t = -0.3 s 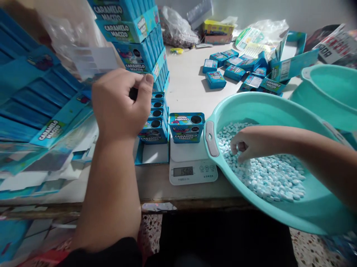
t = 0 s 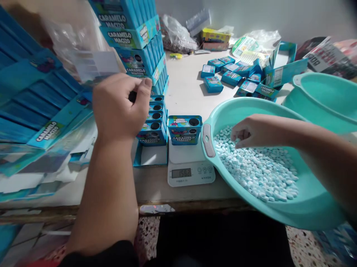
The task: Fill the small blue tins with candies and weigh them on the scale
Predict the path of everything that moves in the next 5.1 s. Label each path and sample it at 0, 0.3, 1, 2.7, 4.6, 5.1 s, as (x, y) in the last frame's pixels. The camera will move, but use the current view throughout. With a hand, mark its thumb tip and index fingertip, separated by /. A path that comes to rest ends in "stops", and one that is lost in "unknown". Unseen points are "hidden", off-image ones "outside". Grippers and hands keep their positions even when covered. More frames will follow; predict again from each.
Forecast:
small blue candy tin: (185, 130) (185, 130) (185, 130) (161, 146) hidden (149, 139)
blue cardboard display tray: (286, 73) (286, 73) (286, 73) (286, 73) outside outside
left hand: (150, 83)/(150, 95) (149, 83)/(150, 94) (145, 82)/(147, 93) (168, 154)/(184, 132) unknown
right hand: (236, 146)/(233, 144) (227, 126)/(224, 121) (198, 126)/(192, 115) (237, 150)/(230, 144) outside outside

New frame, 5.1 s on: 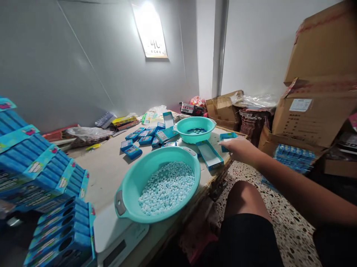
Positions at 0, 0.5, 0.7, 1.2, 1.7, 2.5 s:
blue cardboard display tray: (228, 140) (209, 141) stops
small blue candy tin: hidden hidden hidden hidden (148, 144) (129, 172)
right hand: (231, 151)/(219, 146) (188, 137)/(180, 136) (167, 142)/(168, 140) (170, 152)/(175, 147) (146, 153)/(149, 143) unknown

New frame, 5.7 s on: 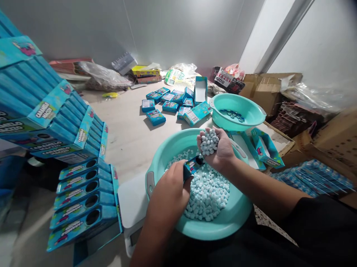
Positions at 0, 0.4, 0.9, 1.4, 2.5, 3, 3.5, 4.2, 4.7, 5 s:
small blue candy tin: (192, 168) (191, 168) (191, 165) (189, 166) (180, 162) (178, 161) (173, 161) (174, 160) (185, 163) (187, 163)
handful of pale blue candies: (209, 142) (209, 142) (207, 143) (203, 147) (198, 148) (196, 152) (196, 170) (197, 190) (198, 150) (197, 150)
left hand: (188, 176)/(187, 162) (188, 176)/(186, 162) (187, 176)/(184, 162) (187, 176)/(185, 162) (178, 171)/(174, 160) (176, 169)/(169, 159) (175, 167)/(164, 156) (174, 169)/(165, 157) (184, 171)/(180, 158) (186, 172)/(183, 158)
right hand: (211, 129)/(209, 129) (211, 127)/(207, 130) (208, 128)/(205, 131) (207, 130)/(204, 136) (187, 148)/(186, 149) (195, 137)/(184, 144) (181, 192)/(177, 175) (202, 201)/(194, 196) (203, 156)/(198, 154) (203, 158)/(196, 153)

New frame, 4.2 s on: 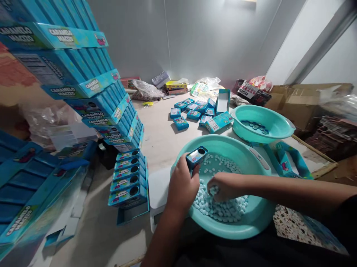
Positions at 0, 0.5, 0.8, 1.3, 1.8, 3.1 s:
small blue candy tin: (196, 159) (206, 162) (208, 162) (208, 162) (209, 161) (201, 160)
handful of pale blue candies: (213, 191) (218, 153) (217, 153) (213, 139) (217, 146) hidden
left hand: (195, 166)/(189, 155) (203, 169)/(201, 158) (205, 170)/(204, 158) (205, 169)/(203, 156) (206, 170)/(203, 158) (201, 165)/(196, 155)
right hand: (218, 201)/(210, 196) (222, 159)/(217, 156) (221, 160)/(215, 156) (200, 147)/(204, 143) (212, 127)/(207, 133) (206, 148)/(204, 152)

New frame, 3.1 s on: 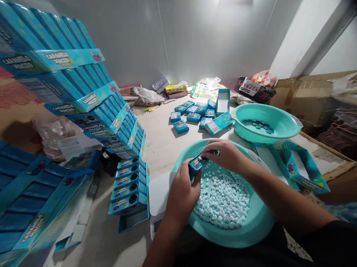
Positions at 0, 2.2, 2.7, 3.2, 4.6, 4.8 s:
small blue candy tin: (196, 166) (154, 189) (156, 184) (156, 184) hidden hidden
small blue candy tin: (181, 128) (181, 128) (179, 129) (267, 112) (209, 147) (209, 142)
small blue candy tin: (176, 116) (176, 116) (176, 116) (176, 116) (176, 116) (166, 127)
small blue candy tin: hidden hidden hidden (196, 106) (180, 102) (180, 114)
small blue candy tin: hidden hidden hidden (205, 101) (190, 98) (191, 105)
left hand: (198, 171)/(193, 160) (154, 198)/(147, 194) unknown
right hand: (202, 154)/(201, 157) (189, 124)/(190, 124) (176, 135)/(176, 125) (264, 128)/(277, 96) (211, 152)/(210, 139) (207, 147)/(211, 134)

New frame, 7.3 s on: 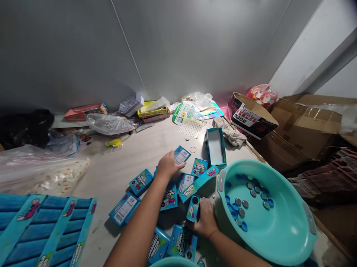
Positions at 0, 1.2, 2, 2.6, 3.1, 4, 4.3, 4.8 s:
small blue candy tin: (194, 208) (194, 209) (196, 208) (206, 215) outside outside outside outside
small blue candy tin: (181, 155) (174, 172) (157, 189) stops
small blue candy tin: (169, 197) (169, 197) (169, 219) outside hidden hidden hidden hidden
left hand: (183, 163)/(176, 156) (174, 165)/(169, 168) (166, 201)/(163, 202) outside unknown
right hand: (186, 220)/(196, 200) (186, 220)/(196, 204) (187, 221)/(196, 204) (196, 229)/(200, 212) outside outside outside outside

